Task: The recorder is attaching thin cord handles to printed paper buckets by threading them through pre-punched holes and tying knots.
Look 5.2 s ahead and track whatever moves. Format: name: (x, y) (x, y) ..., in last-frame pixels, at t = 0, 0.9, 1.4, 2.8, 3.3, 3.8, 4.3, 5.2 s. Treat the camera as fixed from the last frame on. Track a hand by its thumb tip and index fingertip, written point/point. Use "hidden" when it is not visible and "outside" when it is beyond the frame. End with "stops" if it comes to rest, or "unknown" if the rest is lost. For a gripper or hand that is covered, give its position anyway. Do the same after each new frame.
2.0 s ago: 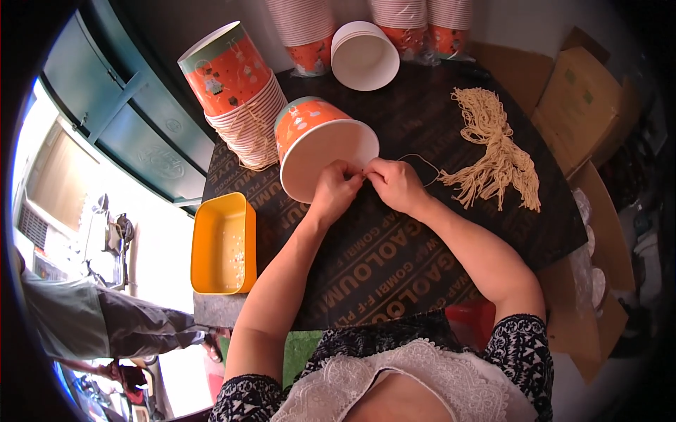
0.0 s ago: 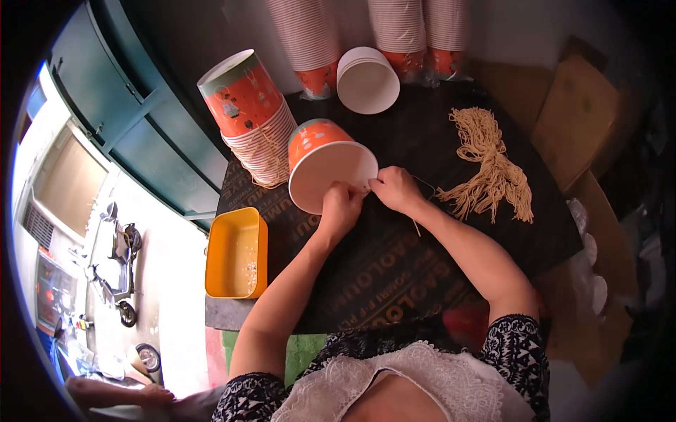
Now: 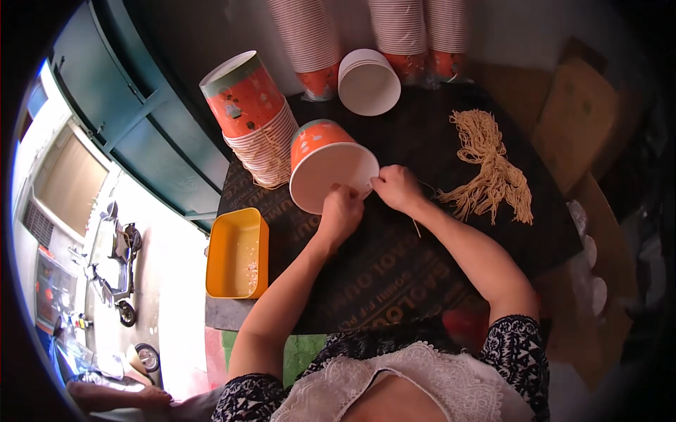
orange printed paper bucket: (332, 167) (319, 174) (328, 200) (381, 207) (381, 207) (369, 219) (369, 222) (363, 215)
thin beige cord: (421, 183) (377, 169) (393, 236) (419, 241) (466, 194) (416, 212) stops
left hand: (360, 197)/(356, 198) (298, 208)/(309, 212) (293, 224)/(321, 244) (385, 286)/(384, 286) (343, 263)/(348, 242) (350, 274)/(352, 272) (358, 275)/(360, 269) (383, 262)/(394, 248)
right hand: (373, 176)/(381, 180) (400, 183)/(403, 183) (414, 248)/(414, 261) (405, 278)/(403, 261) (509, 180)/(507, 177) (422, 271)/(426, 269) (412, 274)/(417, 276) (406, 269)/(410, 269)

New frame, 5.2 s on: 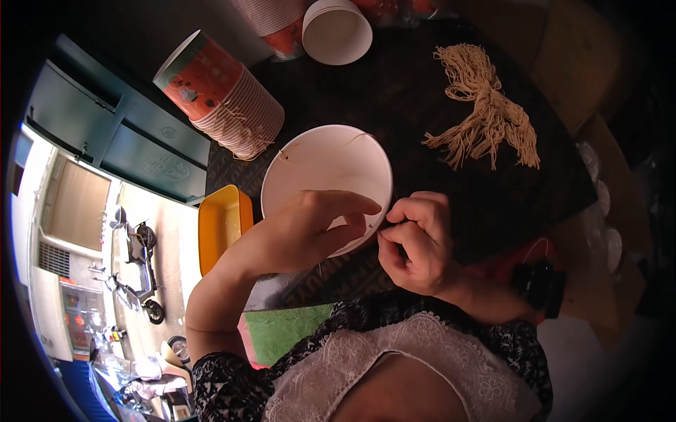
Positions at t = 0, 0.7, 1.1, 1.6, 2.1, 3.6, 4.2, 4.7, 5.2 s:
orange printed paper bucket: (326, 179) (321, 177) (314, 176) (306, 139) (314, 128) stops
thin beige cord: (391, 169) (391, 158) (360, 163) (318, 155) (330, 145) (305, 171) (316, 174) (316, 174) (320, 168)
left hand: (359, 230)/(371, 212) (344, 226)/(342, 225) (330, 231)/(328, 233) (327, 188)/(324, 189) (337, 160)/(336, 161) (344, 161)/(340, 160) (342, 157)/(343, 159) (344, 157)/(345, 159) (344, 152)/(343, 158)
right hand: (389, 234)/(391, 235) (390, 238)/(387, 206) (384, 206)/(397, 209) (358, 169)/(365, 170) (362, 158)/(362, 160) (328, 238)/(320, 234) (359, 147)/(353, 140) (353, 151)/(349, 147) (353, 151)/(355, 149)

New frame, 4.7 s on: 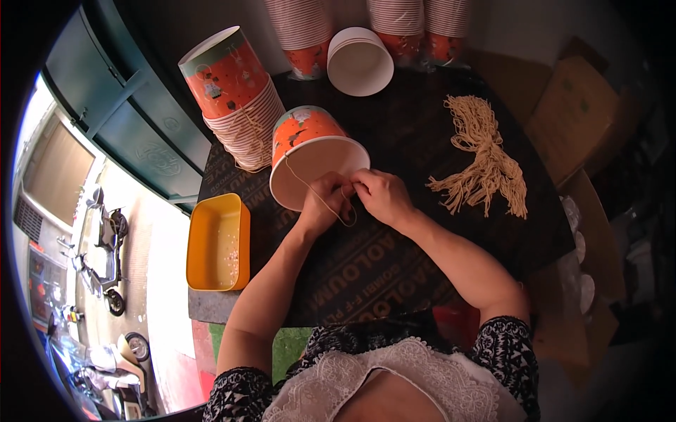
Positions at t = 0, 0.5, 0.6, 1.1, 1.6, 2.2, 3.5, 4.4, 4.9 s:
right hand: (359, 183)/(356, 179) (359, 184)/(361, 182) (359, 185)/(361, 183) (361, 180)/(358, 177) (360, 176)/(356, 170) (363, 177)/(356, 170) (363, 189)/(364, 185) (373, 193)/(368, 192) (373, 190)/(368, 189)

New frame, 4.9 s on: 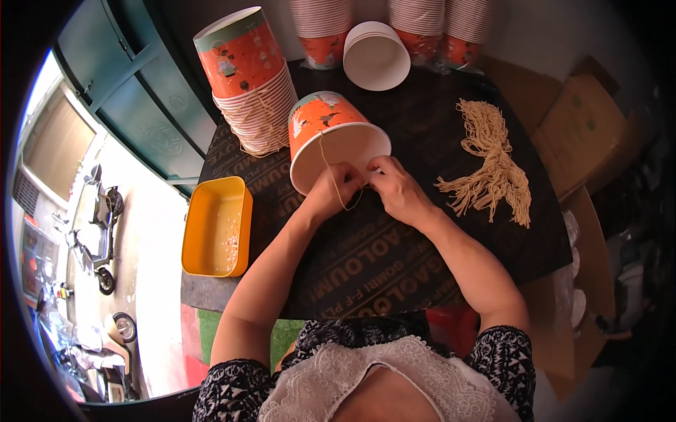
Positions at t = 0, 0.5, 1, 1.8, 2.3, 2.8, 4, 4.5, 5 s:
orange printed paper bucket: (337, 141) (341, 140) (349, 134) (342, 141) (340, 142) (324, 151) (327, 147) (333, 145) (332, 145)
thin beige cord: (336, 189) (354, 182) (355, 175) (343, 170) (342, 173) (332, 181) stops
left hand: (361, 181)/(358, 183) (364, 189)/(365, 184) (362, 184)/(360, 181) (360, 180)/(359, 183) (360, 179)/(363, 187) (354, 179)/(360, 183) (349, 189)/(349, 185) unknown
right hand: (380, 184)/(376, 183) (378, 181)/(375, 180) (389, 166)/(387, 160) (372, 184)/(373, 181) (368, 184)/(371, 182) (365, 180)/(368, 182) (363, 184)/(367, 184) (363, 184)/(367, 180) (363, 186)/(366, 186)

